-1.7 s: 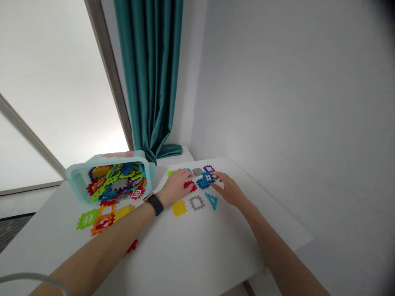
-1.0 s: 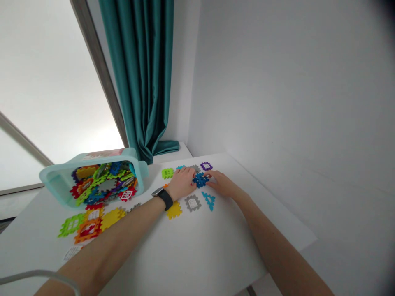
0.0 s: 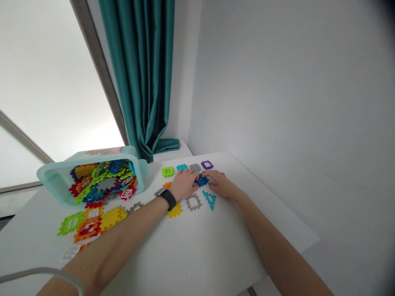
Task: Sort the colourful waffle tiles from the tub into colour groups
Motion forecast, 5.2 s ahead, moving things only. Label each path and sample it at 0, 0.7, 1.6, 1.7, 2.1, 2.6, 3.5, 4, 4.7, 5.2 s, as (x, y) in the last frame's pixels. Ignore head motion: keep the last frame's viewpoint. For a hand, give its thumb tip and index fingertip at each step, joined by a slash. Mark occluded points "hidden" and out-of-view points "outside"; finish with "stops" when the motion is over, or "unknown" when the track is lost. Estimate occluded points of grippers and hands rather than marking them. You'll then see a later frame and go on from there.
left hand: (197, 185)/(197, 182) (196, 184)/(198, 182) (197, 185)/(198, 183) (197, 184)/(198, 183) (197, 182)/(199, 181) (196, 182)/(198, 180) (198, 181)/(197, 176) (173, 179)/(174, 181) (93, 213)/(97, 216) (87, 215)/(95, 200)
right hand: (211, 185)/(202, 178) (211, 185)/(203, 179) (210, 185)/(202, 179) (209, 186)/(202, 179) (209, 183)/(205, 178) (208, 184)/(206, 178) (210, 181)/(209, 176) (193, 180)/(188, 178) (127, 207)/(121, 208) (126, 215)/(115, 217)

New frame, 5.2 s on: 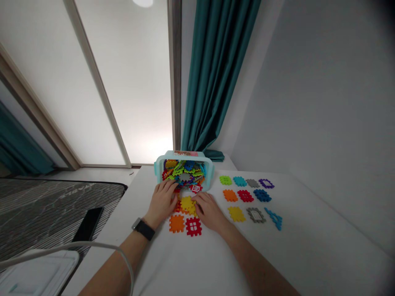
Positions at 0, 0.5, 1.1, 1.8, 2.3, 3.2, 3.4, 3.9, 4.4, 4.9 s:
blue window waffle tile: (179, 184) (179, 184) (180, 187) (195, 199) (195, 199) (197, 201) (199, 201) (195, 198) stops
left hand: (175, 195)/(180, 186) (175, 192)/(180, 186) (175, 189)/(177, 186) (189, 197)/(190, 196) (191, 199)/(190, 197) (195, 211)/(195, 194) (194, 210)/(194, 194) (189, 207)/(191, 191) (190, 207)/(191, 191) (191, 209)/(192, 195)
right hand: (198, 205)/(191, 203) (198, 205)/(191, 202) (198, 205)/(193, 203) (197, 201)/(201, 208) (200, 197)/(202, 206) (198, 202)/(192, 194) (199, 200)/(196, 189) (200, 207)/(200, 188) (202, 206)/(198, 189) (203, 206)/(197, 199)

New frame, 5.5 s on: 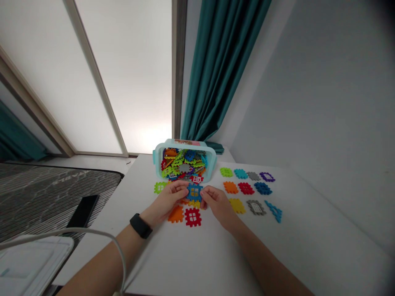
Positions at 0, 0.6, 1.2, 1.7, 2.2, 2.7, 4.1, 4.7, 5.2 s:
blue window waffle tile: (194, 192) (195, 190) (196, 189) (195, 188) (201, 187) (225, 180) (264, 185) stops
left hand: (190, 190)/(189, 185) (191, 190)/(189, 186) (192, 196)/(191, 182) (192, 198)/(192, 183) (198, 197)/(197, 184) (224, 191)/(223, 181) (260, 192)/(259, 186) stops
right hand: (198, 190)/(202, 201) (200, 189)/(200, 195) (205, 193)/(198, 192) (198, 201)/(197, 188) (205, 196)/(203, 187) (229, 189)/(227, 182) (270, 191)/(266, 184) stops

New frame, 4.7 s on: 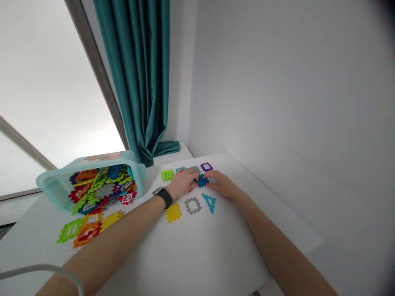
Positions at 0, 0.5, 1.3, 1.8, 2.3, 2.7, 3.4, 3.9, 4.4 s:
left hand: (197, 185)/(197, 183) (197, 185)/(197, 182) (197, 185)/(197, 182) (197, 185)/(196, 180) (196, 183)/(195, 178) (179, 182)/(180, 182) (106, 204)/(110, 208) (71, 227)/(82, 224) (74, 222)/(83, 206)
right hand: (207, 185)/(202, 180) (208, 184)/(202, 180) (208, 186)/(202, 179) (208, 186)/(203, 176) (207, 183)/(204, 173) (193, 182)/(188, 178) (130, 204)/(125, 202) (126, 219)/(119, 221) (125, 222)/(119, 225)

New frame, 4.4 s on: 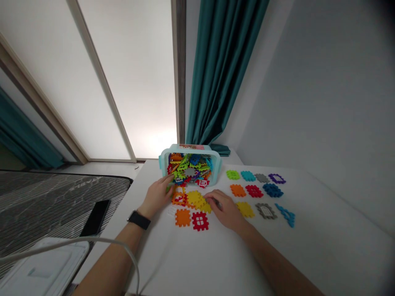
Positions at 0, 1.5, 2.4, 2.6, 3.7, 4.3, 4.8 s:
lime green window waffle tile: (178, 175) (197, 196) (202, 201) (203, 203) (202, 198) stops
left hand: (172, 187)/(176, 178) (191, 192)/(190, 192) (198, 200)/(200, 192) (202, 212)/(202, 194) (197, 210)/(195, 194) (196, 209)/(196, 192) (195, 208)/(196, 191)
right hand: (210, 200)/(204, 201) (205, 199)/(203, 196) (209, 201)/(208, 197) (208, 199)/(208, 197) (207, 207)/(203, 193) (206, 207)/(204, 189) (207, 207)/(205, 190)

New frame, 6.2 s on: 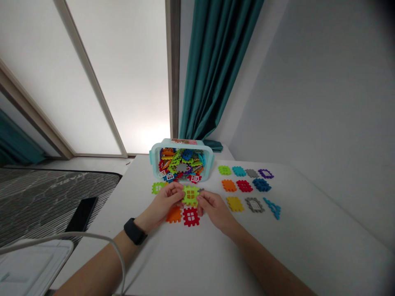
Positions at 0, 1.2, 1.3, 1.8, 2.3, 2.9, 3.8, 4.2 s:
lime green window waffle tile: (191, 195) (212, 193) (219, 191) (234, 170) (226, 168) stops
left hand: (186, 193)/(184, 191) (209, 203)/(207, 196) (217, 201)/(216, 192) (225, 178)/(225, 161) (220, 176)/(223, 163) (218, 174)/(223, 171) stops
right hand: (196, 195)/(200, 208) (215, 202)/(211, 187) (222, 200)/(219, 185) (237, 176)/(235, 168) (229, 174)/(227, 166) (231, 176)/(226, 170) (229, 175)/(224, 165) (229, 175)/(222, 163)

